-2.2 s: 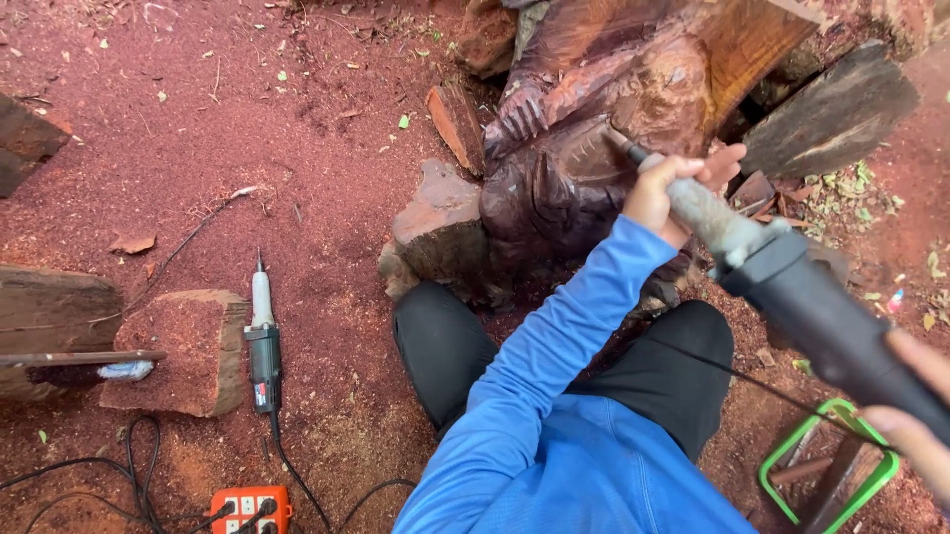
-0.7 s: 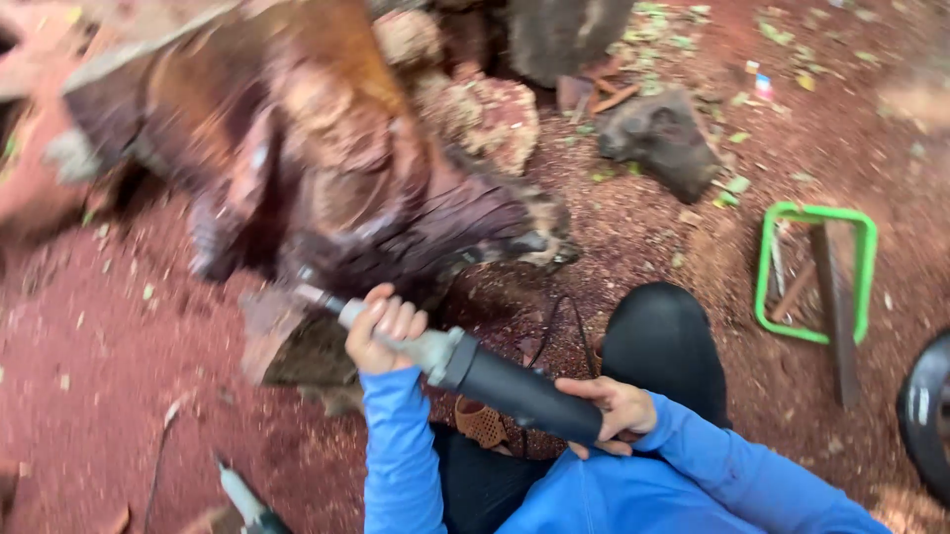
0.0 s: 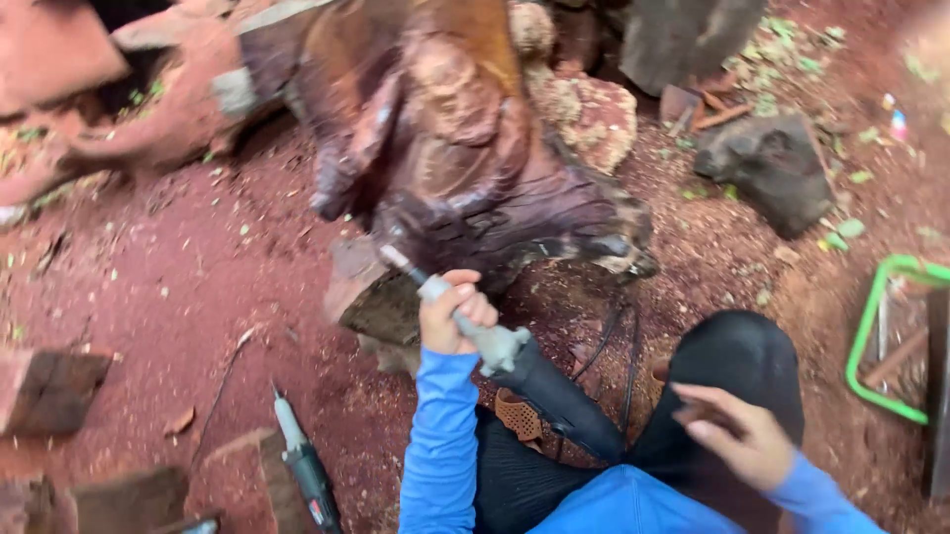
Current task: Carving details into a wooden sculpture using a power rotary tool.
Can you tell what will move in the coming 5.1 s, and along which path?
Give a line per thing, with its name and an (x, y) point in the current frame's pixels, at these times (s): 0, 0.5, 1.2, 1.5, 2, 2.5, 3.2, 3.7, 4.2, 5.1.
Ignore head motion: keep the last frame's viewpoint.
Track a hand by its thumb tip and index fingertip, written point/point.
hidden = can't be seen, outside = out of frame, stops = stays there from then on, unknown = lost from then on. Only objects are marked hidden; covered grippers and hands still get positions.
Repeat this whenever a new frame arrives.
large black and silver rotary grinder: (514, 359) (516, 330) (525, 246) (521, 230) (514, 224) (515, 226) (513, 230) (514, 233) (513, 236) (511, 242)
left hand: (465, 289)/(470, 276) (485, 246)/(491, 237) (447, 185)/(450, 181) (433, 175)/(438, 167) (429, 168)/(434, 164) (435, 165)/(443, 163) (437, 163)/(444, 159) (441, 162)/(448, 158) (443, 162)/(447, 159) (447, 161)/(455, 156)
right hand: (697, 433)/(681, 392) (588, 463)/(582, 370) (626, 321)/(608, 257) (624, 288)/(604, 232) (618, 286)/(598, 229) (618, 295)/(601, 238) (610, 307)/(597, 251) (609, 312)/(596, 257) (602, 318)/(592, 260) (592, 329)/(587, 266)

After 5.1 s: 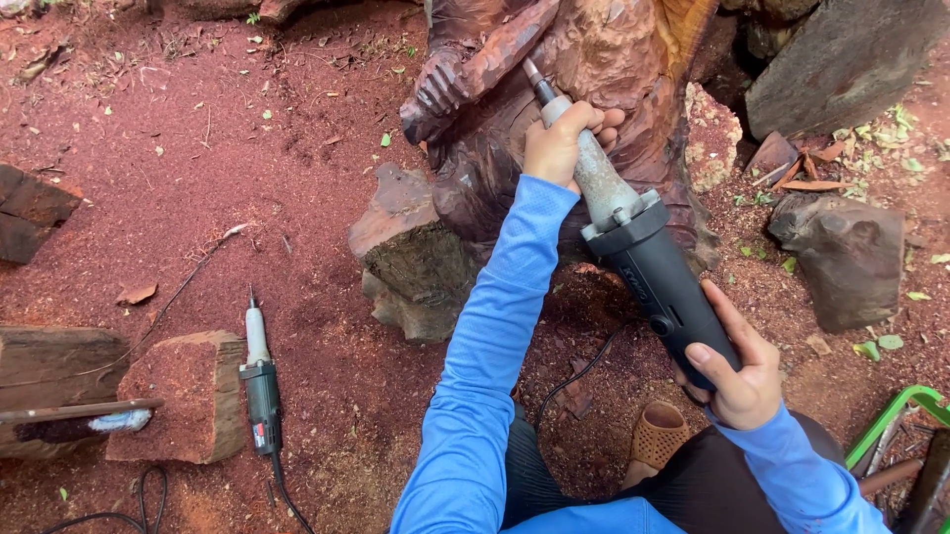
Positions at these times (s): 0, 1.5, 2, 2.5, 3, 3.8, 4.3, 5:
large black and silver rotary grinder: (631, 231) (623, 234) (624, 236) (619, 240) (617, 241) (643, 209) (647, 212) (655, 189)
left hand: (590, 115)/(597, 112) (597, 112)/(601, 112) (598, 113)/(606, 114) (598, 121)/(607, 120) (590, 126)/(591, 127) (569, 124)/(570, 117) (577, 126)/(571, 117) (554, 109)/(559, 98)
right hand: (695, 356)/(708, 285) (676, 362)/(692, 294) (677, 367)/(690, 299) (670, 375)/(685, 307) (671, 362)/(686, 293) (734, 311)/(729, 241) (735, 320)/(734, 240) (761, 281)/(753, 212)

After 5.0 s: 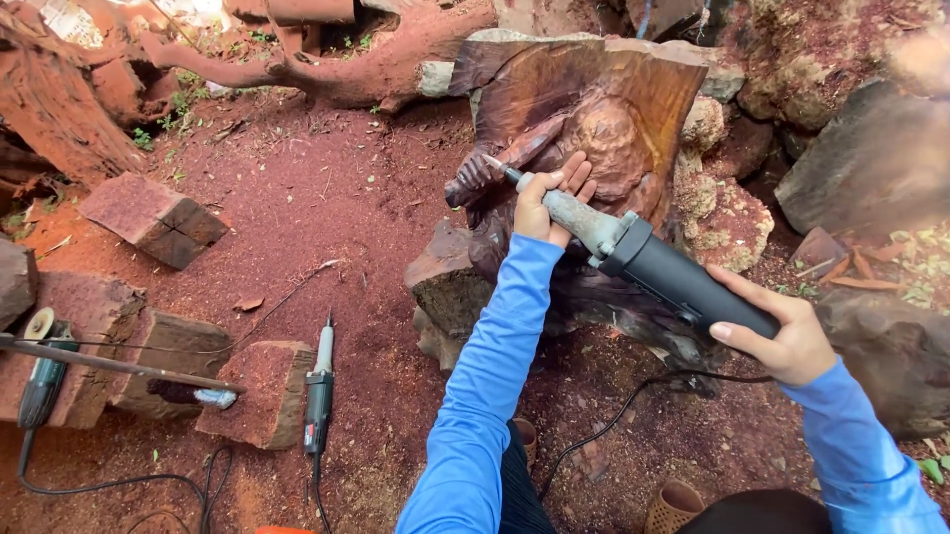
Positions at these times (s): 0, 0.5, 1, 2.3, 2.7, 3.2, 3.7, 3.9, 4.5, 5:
large black and silver rotary grinder: (629, 248) (628, 247) (629, 251) (630, 254) (634, 251) (581, 339) (539, 325) (538, 320) (536, 314) (535, 312)
left hand: (553, 180)/(557, 172) (551, 181)/(554, 170) (554, 185)/(561, 168) (559, 186)/(571, 153) (565, 181)/(575, 155) (561, 251)/(579, 232) (515, 241)/(533, 218) (516, 235)/(532, 218) (509, 234)/(524, 220) (513, 233)/(521, 231)
right hand: (722, 338)/(716, 275) (724, 335)/(716, 271) (721, 338)/(715, 277) (718, 340)/(714, 281) (721, 338)/(717, 278) (606, 451)/(620, 364) (560, 421)/(573, 351) (556, 415)/(570, 347) (560, 408)/(573, 340) (548, 402)/(571, 335)

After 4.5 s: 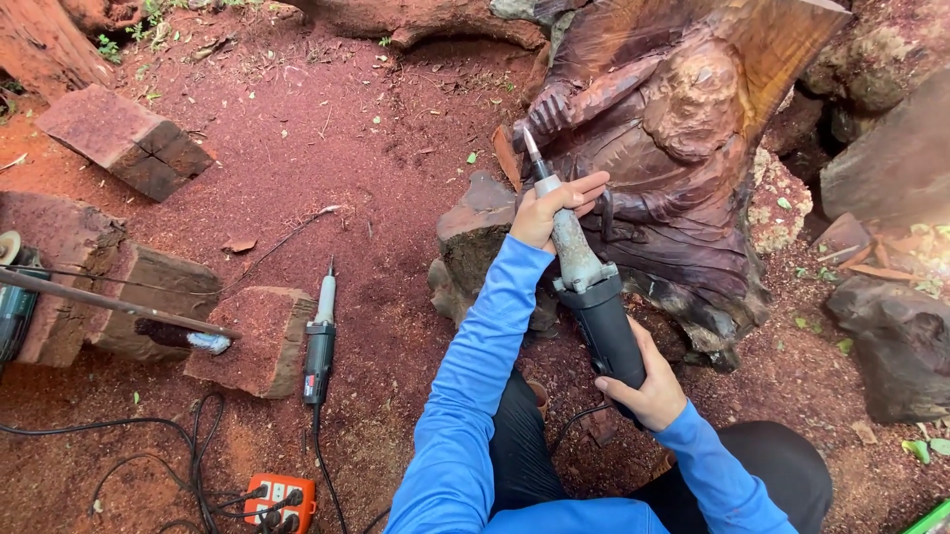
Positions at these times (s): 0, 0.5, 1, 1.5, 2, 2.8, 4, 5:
left hand: (572, 199)/(589, 185) (579, 199)/(588, 197) (578, 200)/(587, 196) (576, 204)/(581, 204) (580, 204)/(585, 204) (582, 202)/(587, 204) (578, 189)/(578, 198) (576, 195)/(590, 188)
right hand: (604, 386)/(620, 317) (589, 379)/(615, 312) (584, 368)/(611, 303) (582, 364)/(610, 299) (582, 367)/(605, 305) (580, 373)/(606, 308) (598, 367)/(617, 300) (599, 389)/(618, 319)

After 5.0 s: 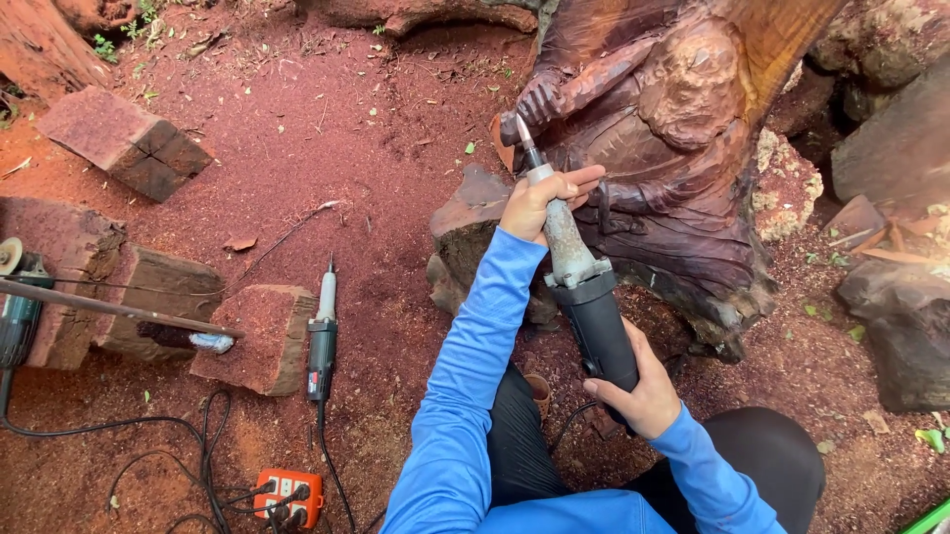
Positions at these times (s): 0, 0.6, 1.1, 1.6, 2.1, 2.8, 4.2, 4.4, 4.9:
large black and silver rotary grinder: (582, 283) (603, 298) (603, 274) (599, 274) (575, 291) (588, 307) (570, 286) (560, 272) (558, 268)
left hand: (564, 190)/(579, 183) (574, 187)/(586, 163) (563, 161)/(568, 162) (549, 170)/(557, 155) (548, 179)/(548, 177) (576, 202)/(593, 187) (588, 205)/(578, 209) (570, 192)/(559, 197) (568, 190)/(554, 167)
right hand: (593, 389)/(612, 317) (648, 441)/(663, 354) (664, 429)/(672, 323) (659, 416)/(666, 325) (608, 448)/(634, 350) (612, 432)/(635, 361) (564, 355)/(570, 321) (556, 334)/(569, 314) (550, 335)/(561, 313)

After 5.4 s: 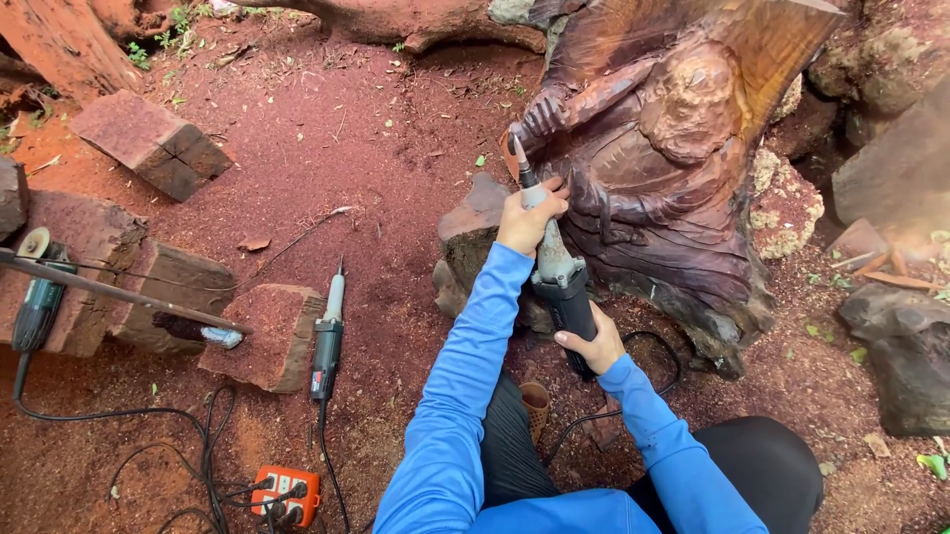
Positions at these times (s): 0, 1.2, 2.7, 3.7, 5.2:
large black and silver rotary grinder: (560, 274) (581, 295) (582, 291) (593, 289) (598, 296)
left hand: (568, 203)/(558, 182) (601, 219)/(598, 211) (581, 201)/(591, 185) (583, 193)/(596, 184) (584, 204)/(600, 184)
right hand: (554, 333)/(566, 319) (576, 361)/(582, 351) (581, 367)/(591, 347) (608, 379)/(632, 316) (621, 381)/(634, 320)

